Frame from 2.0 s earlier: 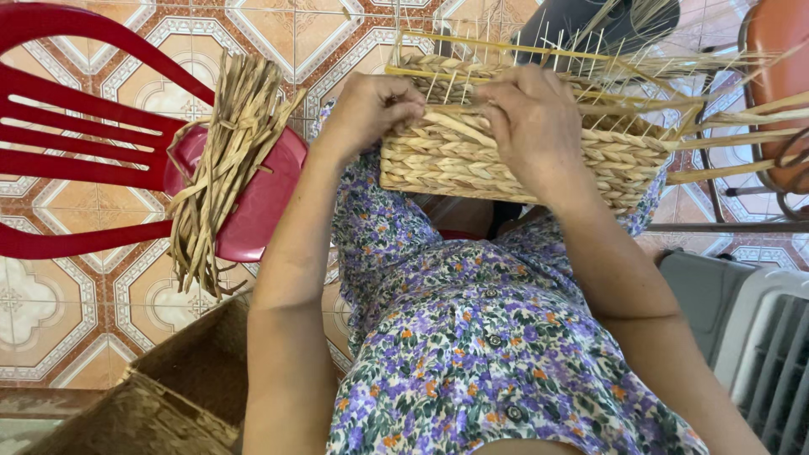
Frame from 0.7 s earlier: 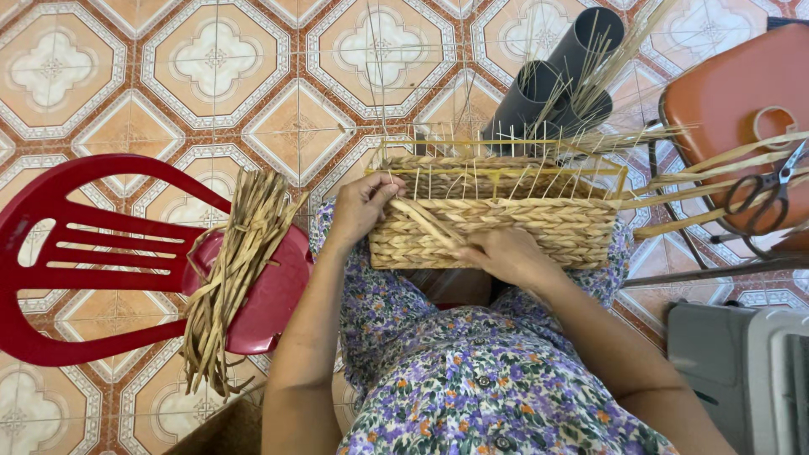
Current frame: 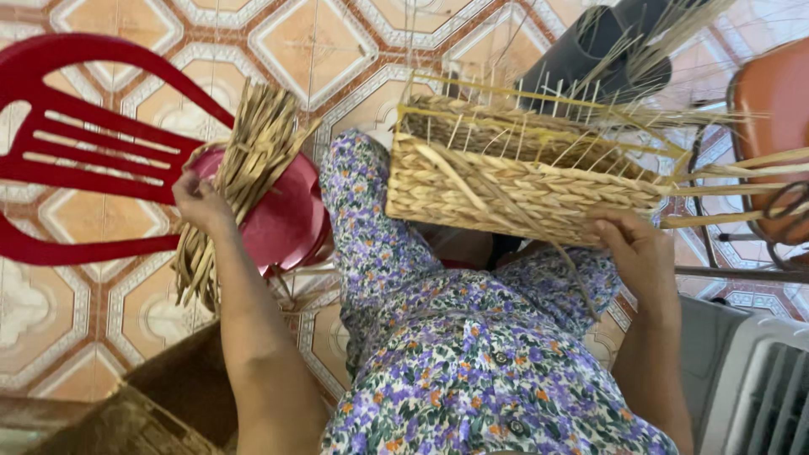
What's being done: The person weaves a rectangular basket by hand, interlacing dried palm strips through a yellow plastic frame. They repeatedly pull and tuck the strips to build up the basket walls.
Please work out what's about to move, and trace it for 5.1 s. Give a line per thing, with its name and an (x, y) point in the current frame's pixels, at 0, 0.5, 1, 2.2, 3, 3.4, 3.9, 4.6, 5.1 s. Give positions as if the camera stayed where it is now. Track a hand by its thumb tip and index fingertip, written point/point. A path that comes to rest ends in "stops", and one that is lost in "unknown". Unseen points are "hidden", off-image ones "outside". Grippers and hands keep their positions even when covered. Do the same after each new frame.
woven rectangular basket with yellow frame: (528, 171) (520, 168) (527, 165) (538, 176) (538, 176) (538, 176) (527, 184) (507, 177) (515, 176)
long dried palm strip: hidden hidden hidden (352, 151) (597, 142) (721, 346) (688, 266) (637, 142) (571, 197)
left hand: (202, 174)/(190, 164) (240, 160)/(246, 148) (244, 147)/(243, 145) (338, 153)/(341, 148) (304, 205)/(283, 176) (270, 184)/(248, 177) (369, 158)/(361, 131) (411, 144)/(409, 131) (412, 147)/(407, 143)
right hand: (598, 225)/(591, 214) (554, 218)/(551, 207) (537, 225)/(532, 214) (357, 175)/(355, 136) (779, 164)/(769, 158) outside (658, 207)/(651, 207) (615, 192)/(620, 184) (430, 142)/(436, 138)

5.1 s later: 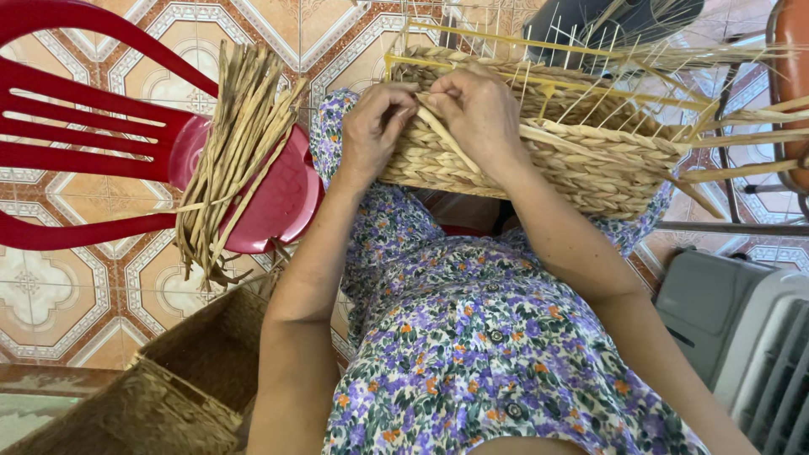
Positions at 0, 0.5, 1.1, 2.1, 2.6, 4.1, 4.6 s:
woven rectangular basket with yellow frame: (531, 133) (538, 133) (539, 129) (549, 142) (545, 135) stops
long dried palm strip: (594, 153) (610, 153) (603, 145) (599, 134) (609, 137) (609, 111) (509, 132)
left hand: (414, 107)/(408, 103) (422, 93)/(415, 85) (432, 101)/(441, 96) (446, 107)/(454, 96) (423, 82)/(423, 71) (460, 101)/(463, 99) (440, 79)/(441, 70)
right hand: (433, 100)/(441, 95) (434, 119)/(451, 111) (476, 137)/(478, 133) (474, 125)/(489, 94) (496, 136)/(511, 125) (498, 122)/(513, 94) (493, 150)/(516, 122)

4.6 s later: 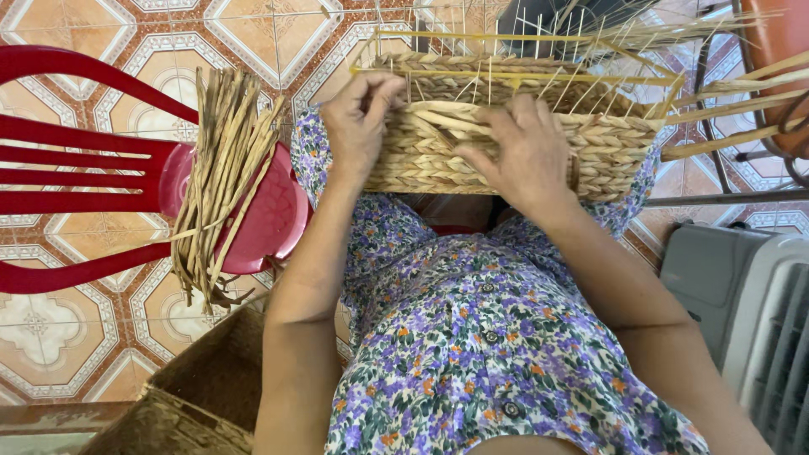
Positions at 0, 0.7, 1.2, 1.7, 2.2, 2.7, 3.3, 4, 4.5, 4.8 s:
woven rectangular basket with yellow frame: (512, 124) (515, 126) (513, 127) (507, 126) (509, 130) (512, 129) (511, 127) (502, 138) (506, 126) (504, 130)
long dried palm strip: (480, 128) (559, 66) (508, 44) (476, 191) (473, 194) (480, 197) (570, 123) (506, 135) (504, 118) (622, 166)
left hand: (406, 83)/(406, 74) (445, 95)/(434, 96) (437, 111)/(433, 98) (447, 102)/(447, 99) (451, 103)/(458, 101) (446, 99)/(443, 85) (456, 99)/(453, 95) (461, 103)/(466, 97) (463, 100)/(461, 86) (478, 116)/(476, 113)
right hand: (467, 147)/(486, 117) (488, 107)/(485, 95) (448, 112)/(456, 103) (464, 125)/(466, 109) (486, 133)/(488, 123) (477, 176)/(459, 167) (484, 106)/(479, 100) (510, 134)/(520, 128) (474, 165)/(494, 136) (518, 118)/(516, 108)

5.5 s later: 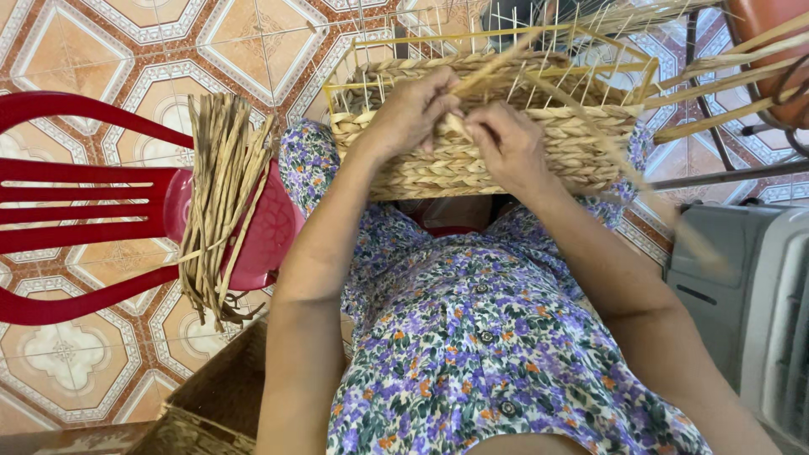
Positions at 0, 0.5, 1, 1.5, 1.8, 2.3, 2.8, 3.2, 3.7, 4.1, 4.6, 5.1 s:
long dried palm strip: (531, 51) (505, 169) (493, 149) (513, 92) (488, 82) (462, 140) (509, 161) stops
left hand: (456, 102)/(456, 110) (465, 114)/(473, 110) (452, 106)/(448, 90) (481, 112)/(478, 108) (477, 130)/(468, 126) (467, 99)/(459, 113) (467, 110)/(469, 109) (475, 111)/(472, 108) (454, 116)/(454, 108) (458, 120)/(457, 114) (452, 120)/(455, 112) (457, 104)/(450, 99)
right hand: (469, 123)/(473, 120) (492, 135)/(507, 122) (484, 156)/(494, 138) (521, 97)/(531, 84) (477, 116)/(493, 99) (496, 103)/(489, 85) (506, 102)/(500, 89) (497, 98)/(493, 95) (488, 99)/(486, 98) (514, 106)/(505, 106) (511, 117)/(503, 114) (535, 122)/(522, 122)

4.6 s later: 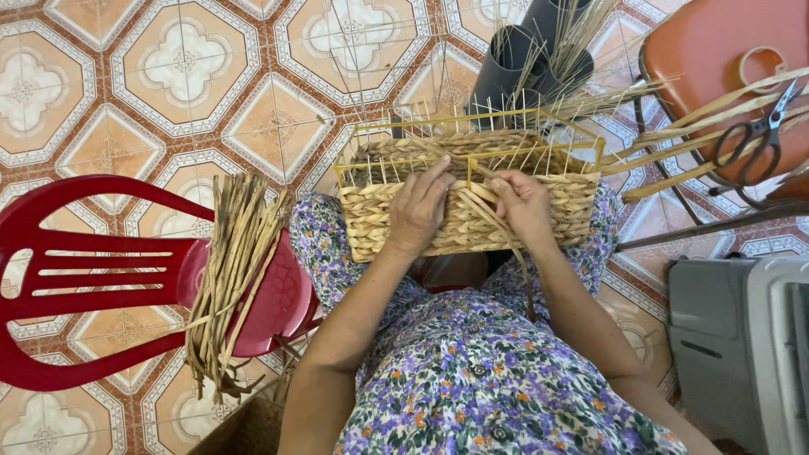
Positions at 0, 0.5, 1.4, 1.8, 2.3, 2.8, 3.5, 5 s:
long dried palm strip: (501, 225) (505, 226) (502, 227) (503, 229) (513, 150) (496, 165) (508, 179) (499, 206)
left hand: (448, 188)/(451, 182) (452, 176)/(446, 171) (445, 177)/(438, 173) (458, 187)/(467, 175) (480, 180)/(471, 175) (471, 185)/(471, 180) (478, 167)/(484, 160) (494, 173)/(494, 180)
right hand: (500, 185)/(493, 183) (521, 190)/(510, 190) (592, 187)/(588, 182) (547, 215)/(539, 209) (502, 191)/(497, 183) (487, 197)/(484, 188) (512, 185)/(521, 181) (499, 192)/(503, 179)

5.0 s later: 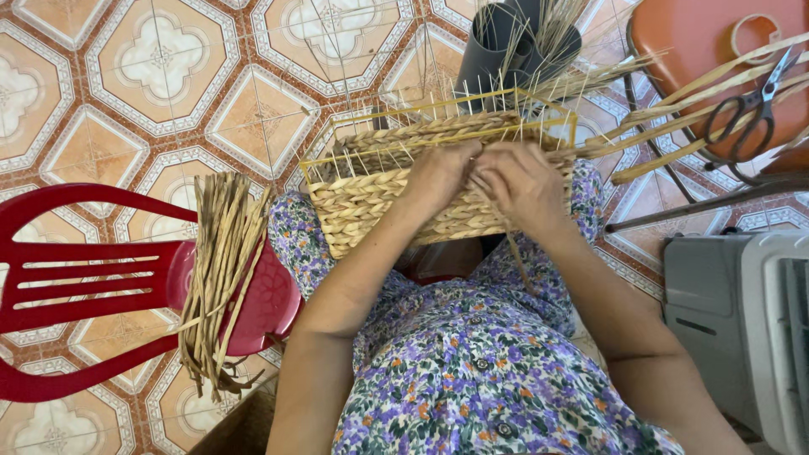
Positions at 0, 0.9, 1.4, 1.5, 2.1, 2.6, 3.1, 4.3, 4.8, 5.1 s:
long dried palm strip: (487, 187) (496, 165) (553, 180) (560, 118) (515, 206) stops
long dried palm strip: hidden hidden hidden hidden hidden hidden hidden (479, 102) (627, 211) (567, 153)
left hand: (480, 152)/(480, 160) (484, 169)/(489, 150) (486, 162)/(485, 158) (486, 156)/(486, 157) (499, 150)/(497, 153) (326, 175)/(322, 158) (208, 242)/(190, 239) (397, 178)/(416, 172) (441, 183)/(447, 168) (474, 162)/(474, 151)
right hand: (485, 172)/(489, 159) (494, 178)/(499, 167) (506, 155)/(503, 149) (499, 160)/(499, 158) (509, 162)/(521, 160) (579, 148)/(567, 148) (580, 154)/(571, 154) (539, 125)/(526, 93) (685, 104)/(683, 94) (575, 156)/(578, 147)

